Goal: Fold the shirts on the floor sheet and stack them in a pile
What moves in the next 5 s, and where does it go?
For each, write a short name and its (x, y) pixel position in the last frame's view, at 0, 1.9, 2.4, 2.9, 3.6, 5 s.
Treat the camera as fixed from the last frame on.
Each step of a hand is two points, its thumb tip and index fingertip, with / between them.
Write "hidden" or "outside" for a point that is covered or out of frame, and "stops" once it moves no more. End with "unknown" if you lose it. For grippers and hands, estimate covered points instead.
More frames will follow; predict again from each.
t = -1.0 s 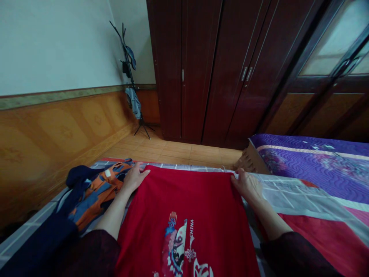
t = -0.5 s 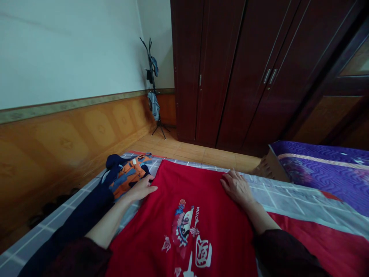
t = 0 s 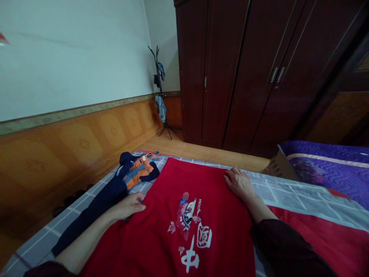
red T-shirt with white China print: hidden hidden (181, 246) (184, 246) (186, 238) (194, 234)

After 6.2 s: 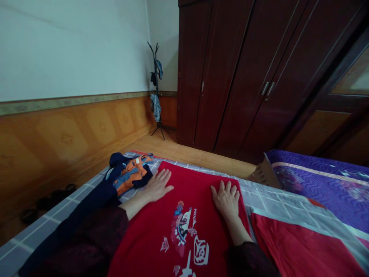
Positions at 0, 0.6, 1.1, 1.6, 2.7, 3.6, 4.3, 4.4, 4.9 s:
red T-shirt with white China print: (186, 239) (186, 239) (186, 239) (186, 239) (183, 248) (183, 251) (180, 254) stops
left hand: (171, 189)/(170, 175) (147, 214)/(148, 196) (171, 261)/(174, 225) (148, 259)/(150, 223) outside outside outside outside outside/(130, 230)
right hand: (213, 189)/(223, 182) (213, 188)/(223, 182) (213, 188)/(222, 182) (192, 226)/(196, 206) outside unknown

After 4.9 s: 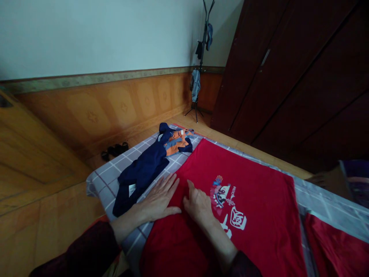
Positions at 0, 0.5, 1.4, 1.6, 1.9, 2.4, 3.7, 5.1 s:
red T-shirt with white China print: (225, 212) (220, 207) (220, 207) (220, 207) (220, 207) (220, 207) (218, 215) (215, 210)
left hand: (180, 209)/(180, 182) (177, 225)/(178, 201) (183, 232)/(181, 192) (181, 233)/(180, 191) (179, 240)/(174, 186) (175, 233)/(177, 191) outside (232, 253)/(240, 260)
right hand: (189, 197)/(190, 181) (154, 223)/(161, 190) (171, 200)/(171, 183) (175, 200)/(179, 181) (175, 201)/(177, 182) (205, 218)/(211, 197) outside (282, 274)/outside

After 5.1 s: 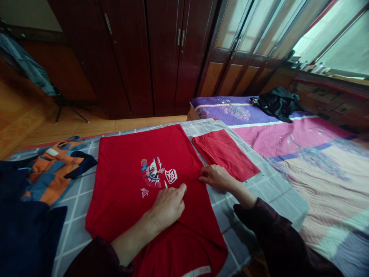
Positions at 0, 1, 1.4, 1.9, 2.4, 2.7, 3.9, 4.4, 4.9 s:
left hand: (179, 200)/(184, 197) (200, 207)/(200, 186) (200, 206)/(200, 185) (205, 213)/(205, 190) (201, 213)/(195, 182) (200, 213)/(193, 181) (200, 217)/(201, 180) (200, 207)/(196, 178) (192, 245)/(192, 204)
right hand: (199, 177)/(201, 178) (211, 189)/(201, 173) (211, 179)/(204, 177) (189, 174)/(186, 163) (187, 169)/(188, 155) (192, 179)/(192, 164) (196, 211)/(194, 188) (193, 209)/(194, 182) (205, 245)/(199, 215)

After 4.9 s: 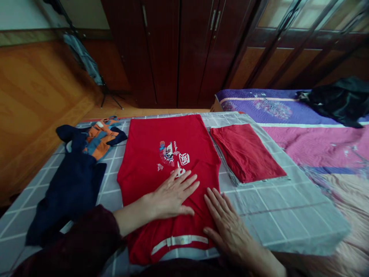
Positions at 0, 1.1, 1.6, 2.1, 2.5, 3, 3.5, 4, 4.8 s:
red T-shirt with white China print: (170, 173) (170, 173) (174, 173) (175, 168) (170, 144) (172, 144) (170, 139) (173, 158) (172, 157)
left hand: (194, 216)/(200, 185) (126, 269)/(150, 240) (134, 250)/(146, 243) (130, 205)/(135, 196) (147, 118)/(148, 118) (147, 120)/(144, 118) (129, 164)/(144, 158) (135, 186)/(144, 176) (156, 145)/(149, 136)
right hand: (206, 223)/(205, 196) (231, 240)/(211, 228) (220, 229)/(210, 224) (217, 180)/(217, 182) (195, 116)/(196, 116) (191, 118)/(190, 117) (210, 149)/(201, 149) (219, 161)/(211, 160) (180, 152)/(179, 140)

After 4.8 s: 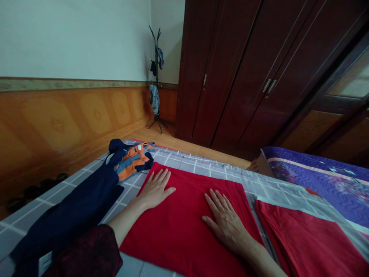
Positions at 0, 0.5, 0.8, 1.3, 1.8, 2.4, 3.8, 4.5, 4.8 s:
left hand: (177, 192)/(173, 175) (163, 178)/(159, 168) (164, 181)/(165, 169) (167, 180)/(171, 174) (165, 184)/(169, 169) (170, 188)/(174, 175) (180, 253)/(185, 225) (194, 201)/(189, 181) (202, 268)/(202, 210)

